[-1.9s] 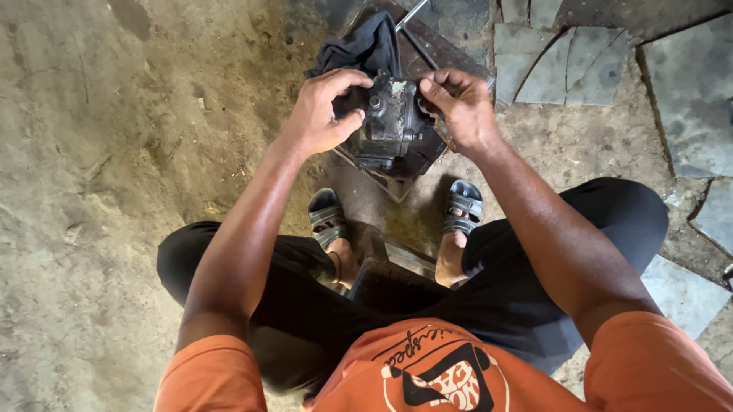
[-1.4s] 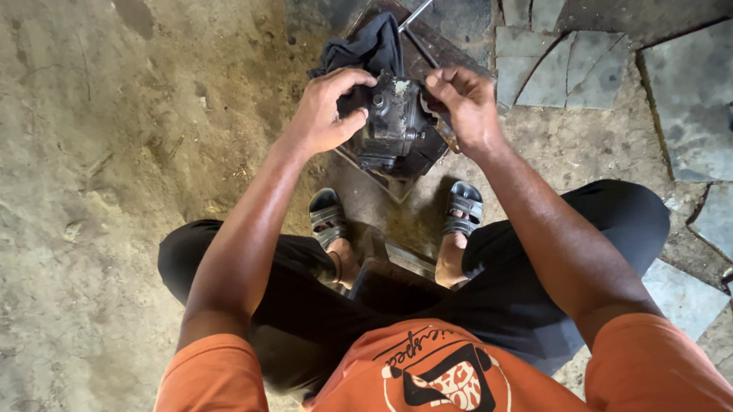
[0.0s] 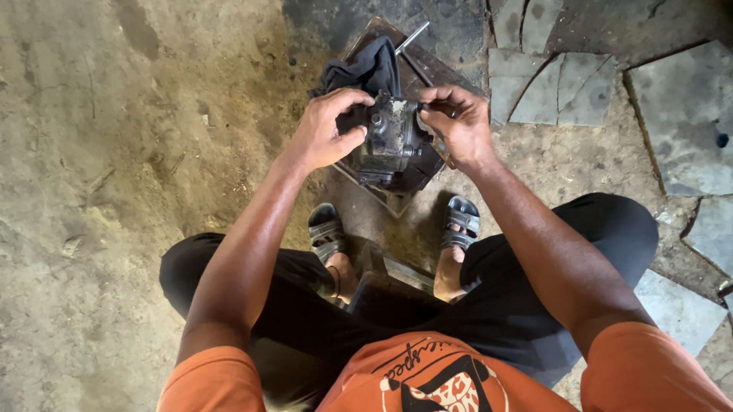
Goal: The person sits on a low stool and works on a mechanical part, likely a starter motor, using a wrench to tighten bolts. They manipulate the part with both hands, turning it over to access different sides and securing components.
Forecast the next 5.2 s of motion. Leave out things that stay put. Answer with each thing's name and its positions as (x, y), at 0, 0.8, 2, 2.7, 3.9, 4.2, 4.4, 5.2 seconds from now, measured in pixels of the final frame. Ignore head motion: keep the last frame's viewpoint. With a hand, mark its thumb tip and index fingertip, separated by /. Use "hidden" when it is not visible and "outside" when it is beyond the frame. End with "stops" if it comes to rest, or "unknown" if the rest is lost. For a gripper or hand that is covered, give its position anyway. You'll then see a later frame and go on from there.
small dark bolt: (419, 105) (431, 105) (411, 118) hidden (415, 107) stops
left hand: (360, 128)/(368, 100) (366, 137)/(377, 104) (400, 121)/(396, 112) (387, 107)/(381, 97) stops
right hand: (424, 114)/(424, 98) (436, 113)/(432, 102) (420, 125)/(422, 123) (410, 150)/(411, 138) (428, 114)/(429, 105) (426, 109)/(428, 99) (427, 112)/(428, 102) (420, 108)/(419, 106)

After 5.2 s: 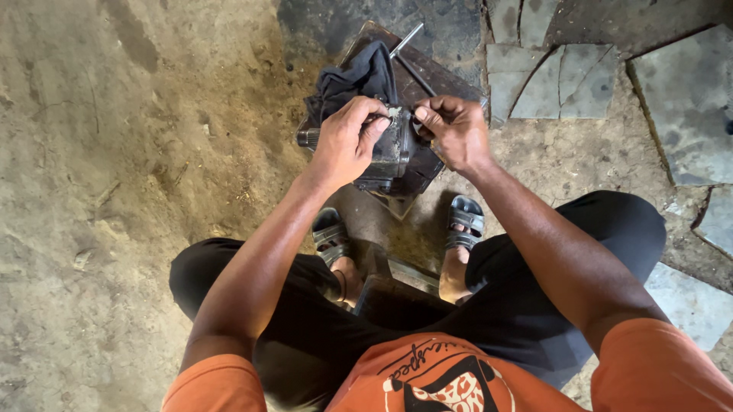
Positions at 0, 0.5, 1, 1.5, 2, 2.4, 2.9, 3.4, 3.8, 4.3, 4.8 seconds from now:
right hand: (420, 112)/(419, 110) (432, 99)/(424, 103) (422, 118)/(424, 109) (431, 100)/(427, 118) (423, 105)/(421, 120) (424, 119)/(425, 105) (424, 105)/(421, 119) (418, 121)/(422, 112) (427, 111)/(428, 106) (422, 109)/(423, 121) (418, 122)/(421, 111)

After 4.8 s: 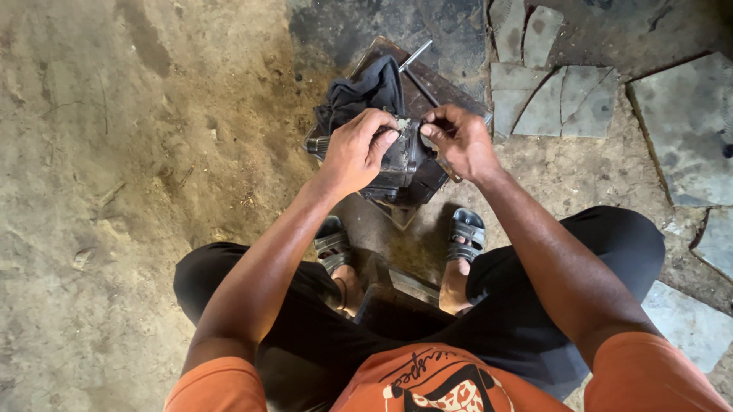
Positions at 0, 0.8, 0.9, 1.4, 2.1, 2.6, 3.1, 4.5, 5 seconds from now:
dark metal gearbox housing with splined shaft: (388, 157) (388, 157) (388, 156) (388, 157) (387, 157) (387, 157) (388, 157) (386, 142) (385, 141)
left hand: (395, 131)/(390, 126) (393, 129)/(389, 125) (393, 129)/(389, 125) (394, 130)/(389, 126) (393, 130)/(389, 126) (394, 132)/(389, 126) (393, 131)/(388, 126) (408, 166)/(388, 95) (409, 166)/(388, 96)
right hand: (424, 132)/(427, 121) (426, 128)/(429, 135) (430, 123)/(430, 130) (424, 128)/(428, 125) (423, 126)/(426, 127) (424, 130)/(427, 117) (421, 129)/(424, 116) (423, 166)/(423, 150) (424, 152)/(423, 146)

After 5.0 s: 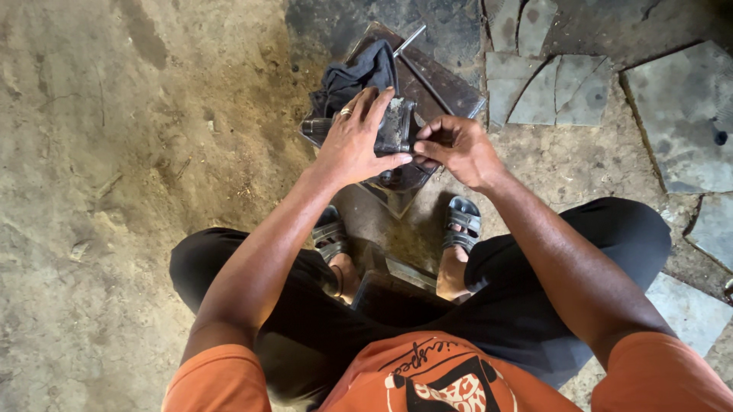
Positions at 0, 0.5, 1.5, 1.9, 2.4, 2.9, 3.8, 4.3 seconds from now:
right hand: (422, 146)/(421, 140) (420, 154)/(418, 147) (415, 144)/(417, 158) (414, 161)/(420, 143) (411, 160)/(419, 139) (412, 161)/(420, 147) (410, 156)/(419, 152) (412, 159)/(419, 145)

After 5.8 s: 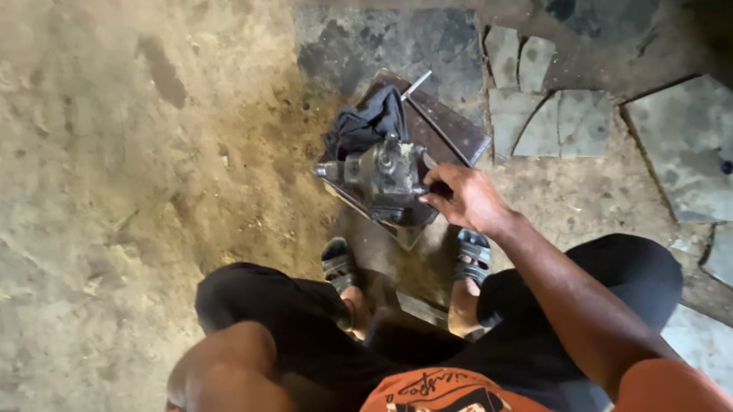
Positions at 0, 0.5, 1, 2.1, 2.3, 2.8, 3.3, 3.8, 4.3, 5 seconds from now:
dark metal gearbox housing with splined shaft: (383, 176) (383, 176) (383, 176) (395, 177) (394, 177) (391, 176) (390, 178) (389, 175) (376, 168) (384, 157)
small dark bolt: (423, 190) (423, 197) (419, 198) (420, 191) (420, 191) (420, 191) (420, 191) (420, 191) (405, 180) (420, 171)
left hand: (363, 402)/(350, 350) outside/(317, 368) (357, 359)/(358, 275) (413, 206)/(410, 133) (414, 207)/(411, 133) (399, 208)/(400, 127) (399, 208)/(399, 134) (396, 209)/(399, 133) (338, 170)/(336, 128) (338, 168)/(338, 138)
right hand: (425, 201)/(430, 180) (426, 204)/(429, 190) (423, 201)/(423, 195) (435, 158)/(434, 164) (435, 144)/(437, 145) (429, 142)/(436, 152) (428, 141)/(438, 153) (431, 139)/(436, 156) (411, 181)/(415, 175) (423, 170)/(432, 167)

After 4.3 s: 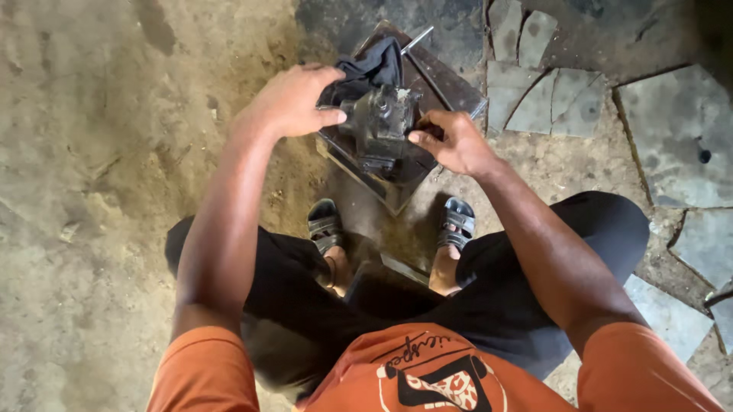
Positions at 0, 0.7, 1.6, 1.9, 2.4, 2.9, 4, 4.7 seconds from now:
dark metal gearbox housing with splined shaft: (378, 124) (386, 116) (386, 130) (391, 130) (392, 133) (385, 134) (390, 101) (392, 87)
small dark bolt: (409, 136) (422, 130) (421, 146) (427, 149) (427, 149) hidden hidden hidden
left hand: (340, 122)/(340, 77) (337, 125)/(339, 93) (336, 142)/(337, 100) (373, 180)/(367, 179) (381, 183)/(360, 179) (392, 191)/(376, 142) (401, 148)/(387, 129) (383, 100)/(393, 100)
right hand: (412, 139)/(416, 134) (425, 130)/(434, 129) (430, 151)/(431, 142) (466, 150)/(466, 144) (412, 178)/(444, 120) (397, 176)/(429, 105) (410, 122)/(427, 75) (411, 88)/(426, 63)

